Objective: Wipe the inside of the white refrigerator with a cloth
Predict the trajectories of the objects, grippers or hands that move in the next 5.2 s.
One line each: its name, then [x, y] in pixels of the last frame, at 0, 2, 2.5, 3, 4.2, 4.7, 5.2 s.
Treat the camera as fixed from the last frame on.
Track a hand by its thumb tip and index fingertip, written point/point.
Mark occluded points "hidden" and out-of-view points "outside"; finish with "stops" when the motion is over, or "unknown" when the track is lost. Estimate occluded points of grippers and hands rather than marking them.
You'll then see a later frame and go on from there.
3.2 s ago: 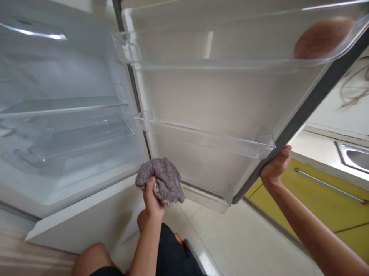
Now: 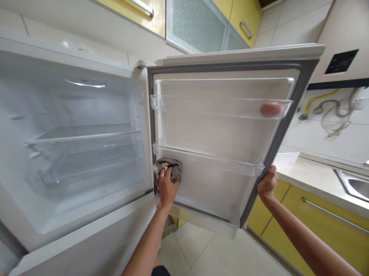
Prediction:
grey and beige cloth: [168, 172] [154, 242] [188, 234] [270, 216] hidden hidden [147, 144]
white refrigerator door: [214, 140] [205, 144] [205, 144] [205, 144] hidden [215, 148] [220, 147]
left hand: [175, 180]/[173, 169] [151, 236]/[149, 234] unknown
right hand: [275, 167]/[263, 168] [271, 175]/[276, 175] outside/[193, 206] [276, 220]/[292, 204] unknown

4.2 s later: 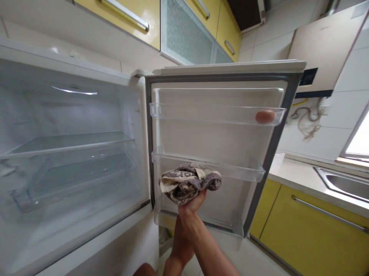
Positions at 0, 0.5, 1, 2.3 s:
grey and beige cloth: hidden hidden [150, 153] [243, 165]
white refrigerator door: hidden [216, 153] [219, 152] [207, 149]

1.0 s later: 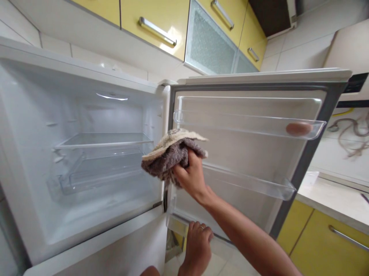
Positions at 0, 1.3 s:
grey and beige cloth: [172, 155] [267, 178]
white refrigerator door: [239, 161] [225, 157]
right hand: [172, 161]/[171, 152] [300, 181]/[278, 163]

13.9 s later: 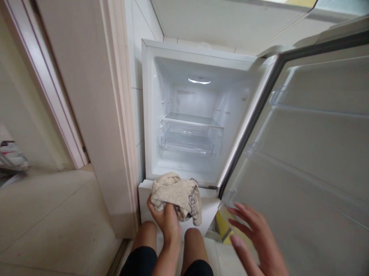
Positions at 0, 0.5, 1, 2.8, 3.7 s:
grey and beige cloth: [176, 196] [168, 182] [191, 164] [175, 161] [167, 165]
left hand: [170, 195]/[155, 190] [168, 189]/[157, 172] [148, 173]/[141, 169] [153, 166]/[142, 165] [154, 164]/[146, 163]
right hand: [241, 241]/[241, 212] [167, 179]/[171, 167] [189, 164]/[197, 158] [162, 156]/[166, 154] [163, 169]/[167, 161]

